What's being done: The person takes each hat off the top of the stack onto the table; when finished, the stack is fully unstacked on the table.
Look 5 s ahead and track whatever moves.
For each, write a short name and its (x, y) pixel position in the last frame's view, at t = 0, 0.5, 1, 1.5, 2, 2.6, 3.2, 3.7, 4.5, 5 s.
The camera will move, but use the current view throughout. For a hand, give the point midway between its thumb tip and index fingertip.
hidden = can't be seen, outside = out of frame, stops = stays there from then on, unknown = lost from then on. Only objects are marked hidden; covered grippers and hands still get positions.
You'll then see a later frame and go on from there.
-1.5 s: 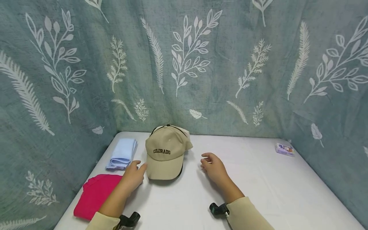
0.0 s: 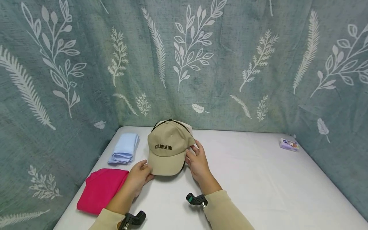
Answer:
tan COLORADO cap: (168, 147) (168, 149) (169, 149) (172, 148) (176, 149) (183, 147) (198, 145) (211, 144) (217, 148) (215, 150)
left hand: (154, 162) (156, 163) (156, 163) (160, 162) (163, 162) (169, 160) (183, 156) (195, 155) (204, 161) (203, 164)
right hand: (195, 143) (195, 144) (195, 145) (200, 144) (203, 145) (209, 144) (223, 142) (235, 142) (242, 147) (239, 148)

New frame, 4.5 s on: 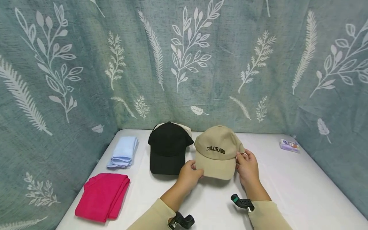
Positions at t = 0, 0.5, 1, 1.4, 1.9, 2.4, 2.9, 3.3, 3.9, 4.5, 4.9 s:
left hand: (203, 163) (202, 167) (204, 169) (203, 170) (203, 168) (203, 171) (196, 171) (187, 170) (172, 164) (158, 162) (153, 162)
right hand: (242, 148) (238, 150) (236, 152) (233, 153) (231, 154) (233, 153) (227, 152) (220, 152) (207, 150) (199, 145) (196, 144)

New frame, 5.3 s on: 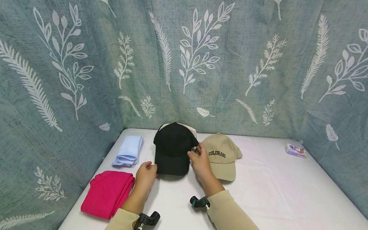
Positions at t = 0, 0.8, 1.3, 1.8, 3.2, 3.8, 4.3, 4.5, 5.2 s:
plain black cap: (174, 148) (174, 149) (174, 149) (175, 149) (182, 148) (188, 150) (192, 151) (195, 151) (205, 150)
left hand: (159, 161) (162, 162) (164, 163) (165, 163) (171, 161) (175, 164) (180, 165) (183, 165) (191, 163)
right hand: (198, 146) (198, 147) (198, 147) (199, 146) (206, 144) (213, 144) (217, 145) (220, 145) (230, 145)

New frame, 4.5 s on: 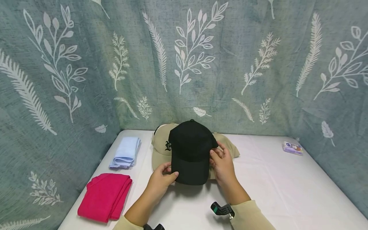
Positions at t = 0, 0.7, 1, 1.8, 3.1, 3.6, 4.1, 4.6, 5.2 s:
plain black cap: (191, 151) (201, 150) (208, 151) (223, 151) (250, 155) (257, 159) (260, 162) (260, 162) (257, 161)
left hand: (180, 165) (188, 163) (194, 163) (208, 163) (234, 165) (242, 168) (247, 175) (251, 179) (254, 183)
right hand: (217, 144) (227, 144) (234, 145) (249, 147) (276, 153) (284, 157) (286, 160) (286, 159) (279, 159)

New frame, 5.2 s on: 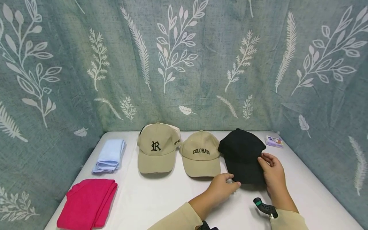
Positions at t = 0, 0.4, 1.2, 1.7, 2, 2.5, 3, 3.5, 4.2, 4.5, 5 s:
left hand: (240, 177) (241, 179) (243, 181) (242, 180) (242, 180) (239, 177) (240, 179) (233, 183) (214, 180) (204, 178) (186, 174)
right hand: (262, 153) (260, 154) (261, 156) (264, 154) (263, 152) (262, 152) (266, 153) (262, 153) (247, 153) (235, 153) (215, 157)

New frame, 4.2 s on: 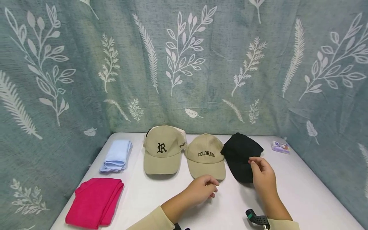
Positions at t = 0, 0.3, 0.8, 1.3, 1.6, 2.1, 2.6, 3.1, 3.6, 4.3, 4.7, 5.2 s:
left hand: (219, 183) (209, 181) (191, 177) (177, 170) (169, 167) (157, 164) (148, 164) (148, 164) (149, 163) (150, 163) (150, 164) (150, 166)
right hand: (253, 158) (241, 158) (221, 160) (209, 158) (207, 156) (202, 152) (195, 149) (187, 151) (185, 151) (184, 152) (183, 153) (186, 149)

